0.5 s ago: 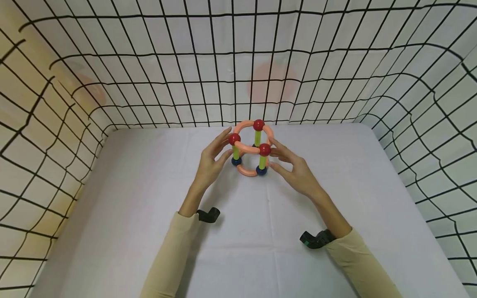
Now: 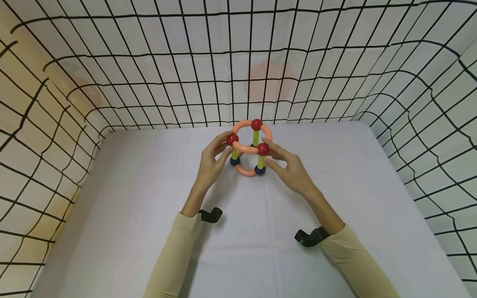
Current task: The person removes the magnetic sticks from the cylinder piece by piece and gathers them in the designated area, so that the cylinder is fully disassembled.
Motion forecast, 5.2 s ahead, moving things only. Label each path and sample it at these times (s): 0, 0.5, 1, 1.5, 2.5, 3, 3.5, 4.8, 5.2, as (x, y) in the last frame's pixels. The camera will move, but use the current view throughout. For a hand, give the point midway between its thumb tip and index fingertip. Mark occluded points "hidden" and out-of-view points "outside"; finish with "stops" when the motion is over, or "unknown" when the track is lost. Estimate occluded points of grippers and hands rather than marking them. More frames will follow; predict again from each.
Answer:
left hand: (236, 140) (237, 140) (238, 141) (237, 142) (260, 153) (256, 155) (254, 154) (238, 144) (236, 142)

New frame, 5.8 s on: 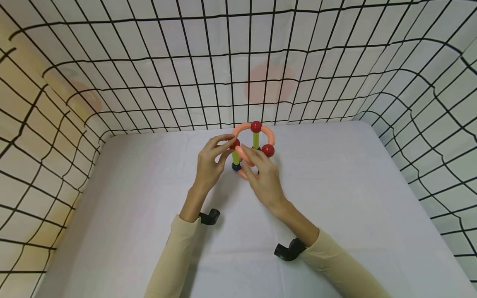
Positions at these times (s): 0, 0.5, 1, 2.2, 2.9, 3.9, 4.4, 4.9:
curved orange magnetic stick: (244, 156) (242, 157) (240, 159) (310, 154) (309, 160) (307, 158) (310, 162) (310, 162)
left hand: (238, 144) (239, 144) (238, 143) (238, 144) (239, 144) (238, 144) (231, 148) (237, 163)
right hand: (244, 155) (243, 156) (242, 160) (310, 153) (311, 158) (305, 151) (278, 162) (270, 171)

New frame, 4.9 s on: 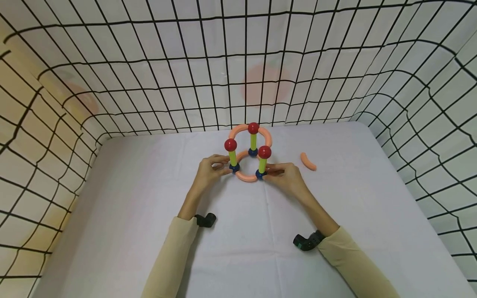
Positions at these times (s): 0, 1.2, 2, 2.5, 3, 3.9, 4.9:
magnetic stick-and-ball cylinder: (250, 153) (251, 154) (253, 155) (253, 154) (253, 155) (256, 156) (260, 158)
curved orange magnetic stick: (238, 128) (233, 140) (235, 142) (235, 143) (235, 144) (241, 151) (253, 158)
red magnetic ball: (230, 145) (238, 155) (244, 157) (244, 157) (245, 158) (255, 162) (270, 164)
straight lime green magnetic stick: (233, 158) (240, 168) (244, 170) (244, 170) (245, 171) (254, 173) (267, 175)
left hand: (235, 164) (241, 178) (238, 170) (242, 169) (242, 170) (247, 176) (254, 180)
right hand: (268, 172) (270, 166) (266, 170) (248, 176) (249, 177) (256, 180) (271, 176)

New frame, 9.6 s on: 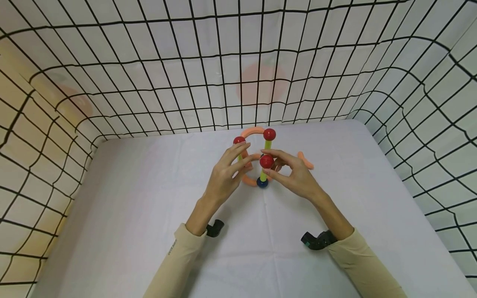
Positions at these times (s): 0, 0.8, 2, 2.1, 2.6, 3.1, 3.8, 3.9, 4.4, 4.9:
red magnetic ball: (266, 161) (267, 161) (268, 161) (268, 161) (272, 156) (277, 153) (298, 143) (301, 141) (301, 141) (285, 138)
left hand: (256, 162) (264, 164) (269, 164) (269, 163) (266, 163) (268, 166) (269, 167) stops
right hand: (267, 162) (269, 163) (269, 163) (269, 163) (274, 158) (279, 155) (301, 143) (304, 141) (303, 141) (291, 136)

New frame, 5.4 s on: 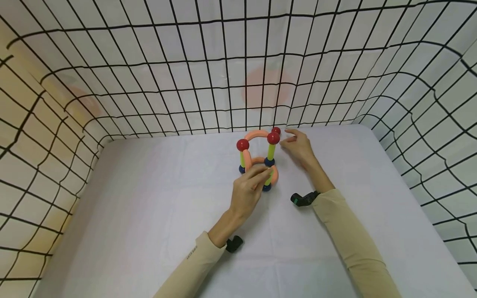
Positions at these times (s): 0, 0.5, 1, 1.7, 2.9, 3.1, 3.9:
straight lime green magnetic stick: (268, 178) (268, 178) (268, 178) (269, 177) (272, 177) (273, 177) (279, 183)
left hand: (274, 173) (274, 173) (275, 173) (273, 172) (271, 178) (270, 181) (271, 185)
right hand: (286, 137) (280, 134) (287, 138) (275, 168) (277, 171) (279, 173) (282, 185)

